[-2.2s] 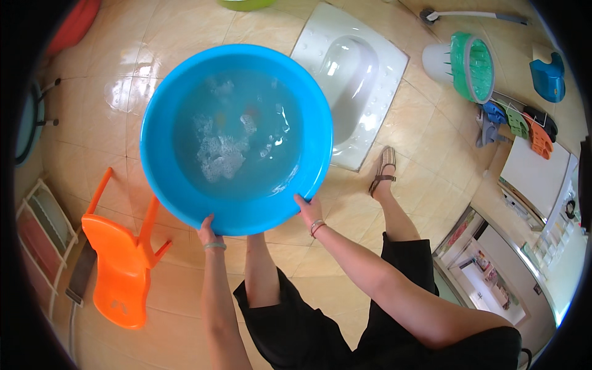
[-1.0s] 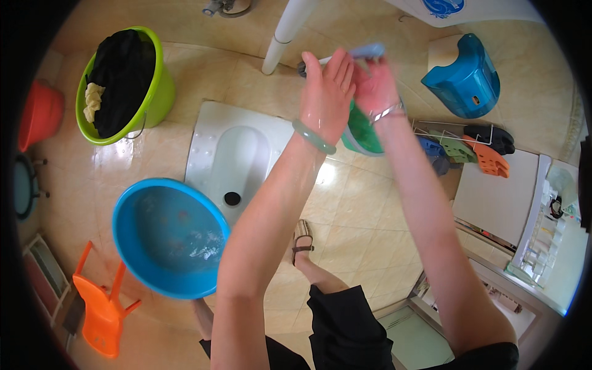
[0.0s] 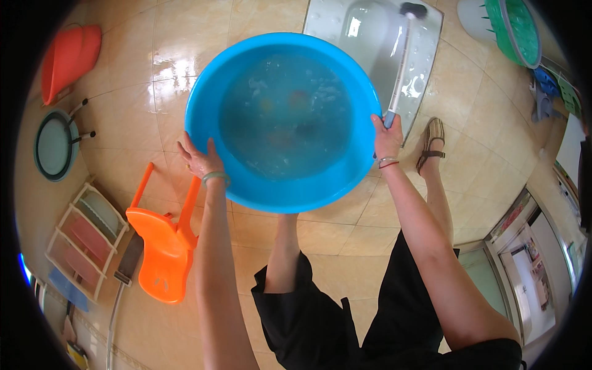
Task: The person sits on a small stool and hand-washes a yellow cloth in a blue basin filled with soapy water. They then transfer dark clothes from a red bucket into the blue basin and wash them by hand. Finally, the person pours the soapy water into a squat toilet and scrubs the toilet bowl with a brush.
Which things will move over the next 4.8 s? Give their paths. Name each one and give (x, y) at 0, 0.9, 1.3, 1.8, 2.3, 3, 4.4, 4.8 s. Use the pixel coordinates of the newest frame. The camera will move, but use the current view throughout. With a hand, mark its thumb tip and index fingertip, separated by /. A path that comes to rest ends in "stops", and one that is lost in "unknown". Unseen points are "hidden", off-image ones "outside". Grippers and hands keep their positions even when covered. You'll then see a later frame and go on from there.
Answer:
blue plastic basin: (283, 122) (297, 119) (281, 126) (284, 116) (288, 115) (270, 100) (272, 78) (272, 77)
long-handled toilet brush: (401, 70) (377, 87) (367, 90) (379, 99) (386, 88) (378, 94) (353, 117) (351, 66)
left hand: (208, 138)/(188, 130) (298, 64)/(308, 40) (207, 177)/(190, 176) (194, 173)/(186, 177) (254, 212)/(239, 204) (234, 192)/(212, 178) (229, 176)/(195, 164) (225, 175)/(198, 164)
right hand: (373, 114)/(384, 123) (370, 122)/(375, 132) (364, 120)/(371, 127) (364, 130)/(374, 135) (370, 126)/(379, 131) (360, 122)/(366, 128) (366, 142)/(367, 128) (360, 109)/(359, 100)

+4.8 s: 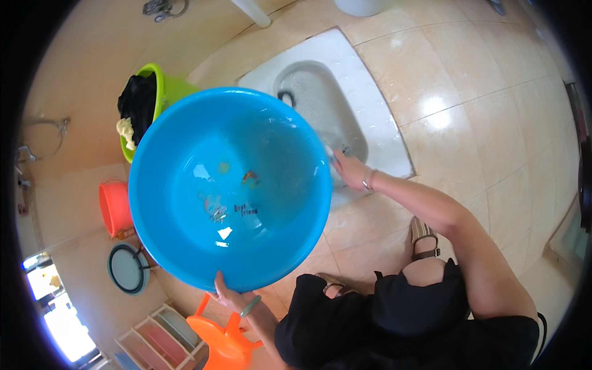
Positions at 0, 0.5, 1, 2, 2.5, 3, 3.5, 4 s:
blue plastic basin: (230, 190) (228, 190) (225, 196) (240, 200) stops
long-handled toilet brush: (319, 139) (334, 163) (342, 179) (351, 185) (347, 177) (337, 115) (333, 118) (352, 135)
left hand: (217, 275)/(203, 271) (215, 276)/(201, 272) (215, 281)/(205, 280) (326, 157)/(326, 129) (360, 148)/(341, 143) (349, 132)/(361, 147) (348, 130)/(359, 147) (362, 147)/(372, 165)
right hand: (338, 171)/(337, 163) (358, 192)/(358, 190) (373, 205)/(366, 201) (372, 205)/(371, 203) (378, 197)/(385, 198) (355, 145)/(355, 158) (358, 145)/(355, 161) (371, 165)/(368, 175)

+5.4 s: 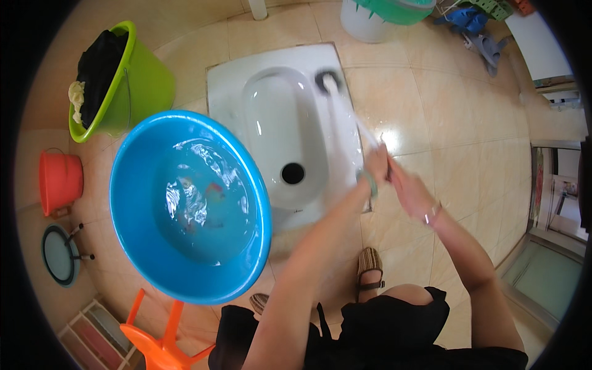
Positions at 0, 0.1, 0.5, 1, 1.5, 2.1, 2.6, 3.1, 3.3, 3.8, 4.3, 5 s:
blue plastic basin: (191, 207) (191, 207) (191, 207) (191, 207) (191, 207) (173, 220) (164, 219) stops
long-handled toilet brush: (365, 131) (376, 186) (349, 106) (277, 162) (286, 110) (360, 240) (423, 225) (370, 242) (400, 188) (385, 217) (387, 200) (382, 261)
left hand: (382, 145)/(386, 164) (398, 196)/(398, 211) (367, 118)/(372, 130) (291, 155)/(302, 162) (297, 159)/(291, 141) (250, 240)/(249, 237) (237, 234)/(243, 227) (343, 258)/(355, 231) (358, 246)/(375, 226) (387, 223)/(388, 206) (378, 201)/(385, 187) (382, 252)/(380, 243)
right hand: (393, 183)/(390, 158) (408, 231)/(404, 204) (377, 148)/(372, 131) (319, 177)/(305, 162) (317, 132)/(306, 117) (405, 254)/(388, 242) (453, 247)/(446, 230) (406, 261)/(398, 244) (427, 221)/(424, 205) (404, 257)/(404, 251) (402, 244)/(404, 256) (399, 281)/(403, 286)

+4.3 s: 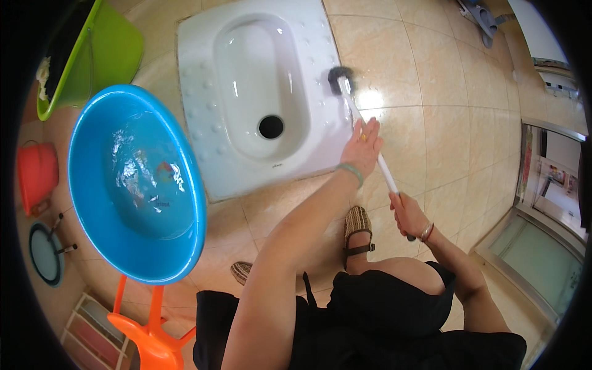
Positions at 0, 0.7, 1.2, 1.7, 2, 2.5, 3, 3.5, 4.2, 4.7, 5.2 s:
long-handled toilet brush: (376, 154) (371, 222) (370, 209) (380, 195) (380, 188) (324, 145) (255, 107) (281, 151) (322, 161) (329, 136) (325, 168)
left hand: (366, 155)/(374, 140) (371, 212)/(370, 202) (369, 198)/(368, 188) (380, 191)/(381, 181) (380, 187)/(378, 181) (322, 141)/(320, 133) (256, 105)/(249, 106) (287, 145)/(277, 141) (330, 154)/(326, 148) (351, 129)/(342, 128) (357, 178)/(353, 170)
right hand: (394, 203)/(396, 217) (390, 245)/(395, 250) (392, 237)/(397, 244) (401, 230)/(404, 239) (398, 228)/(401, 238) (361, 181)/(370, 189) (294, 131)/(310, 138) (329, 171)/(341, 171) (340, 157)/(338, 160) (359, 136)/(359, 130) (374, 188)/(362, 174)

